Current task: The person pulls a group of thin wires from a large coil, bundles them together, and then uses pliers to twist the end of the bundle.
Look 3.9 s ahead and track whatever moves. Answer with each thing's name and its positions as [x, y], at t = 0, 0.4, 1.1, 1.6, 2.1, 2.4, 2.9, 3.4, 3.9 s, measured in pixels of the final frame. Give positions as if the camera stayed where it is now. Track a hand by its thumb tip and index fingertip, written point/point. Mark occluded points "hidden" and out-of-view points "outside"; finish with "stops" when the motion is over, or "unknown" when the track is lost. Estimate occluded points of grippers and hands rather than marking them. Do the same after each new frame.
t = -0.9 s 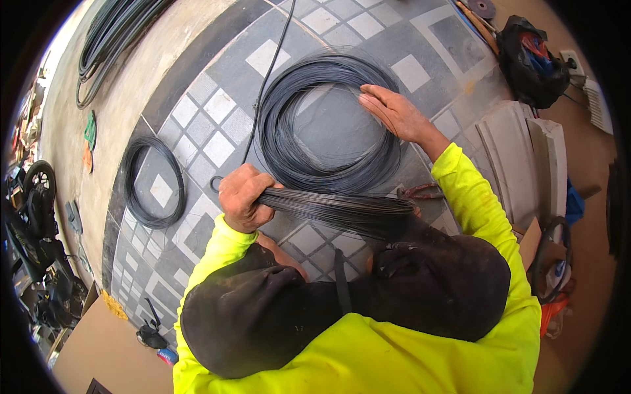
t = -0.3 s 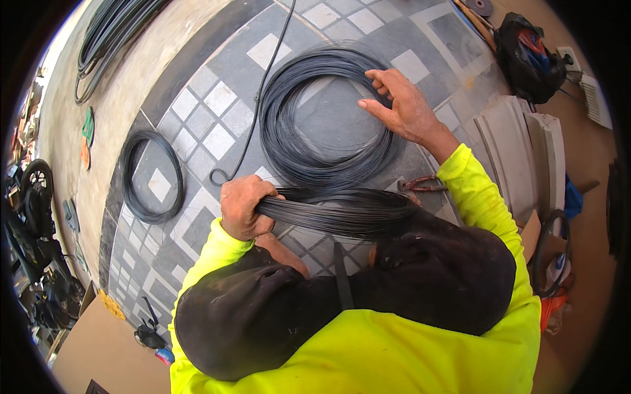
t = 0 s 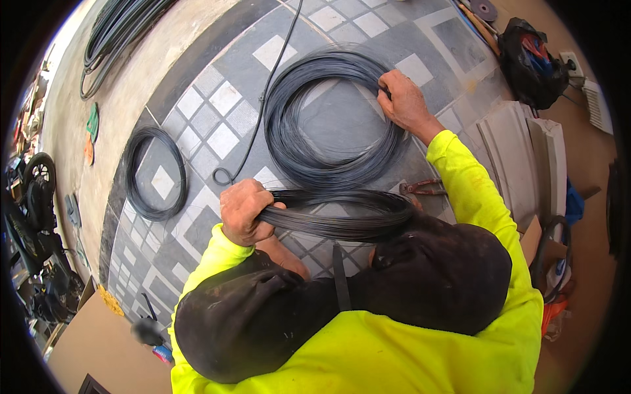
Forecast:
bundle of thin dark wire loops: [333, 214] [319, 196] [306, 231] [296, 233] [251, 250] [250, 260] [265, 237] [262, 243] [267, 236]
left hand: [289, 205]/[272, 199] [272, 179]/[263, 172] [274, 233]/[254, 228] [273, 230]/[251, 217] [211, 267]/[183, 266] [217, 280]/[189, 277] [254, 252]/[231, 249] [245, 264]/[221, 256] [250, 251]/[239, 245]
right hand: [380, 90]/[383, 81] [372, 178]/[366, 164] [385, 97]/[388, 82] [350, 260]/[330, 237] [362, 112]/[373, 76] [342, 130]/[348, 101] [309, 254]/[295, 245] [355, 113]/[356, 90] [341, 224]/[324, 207]

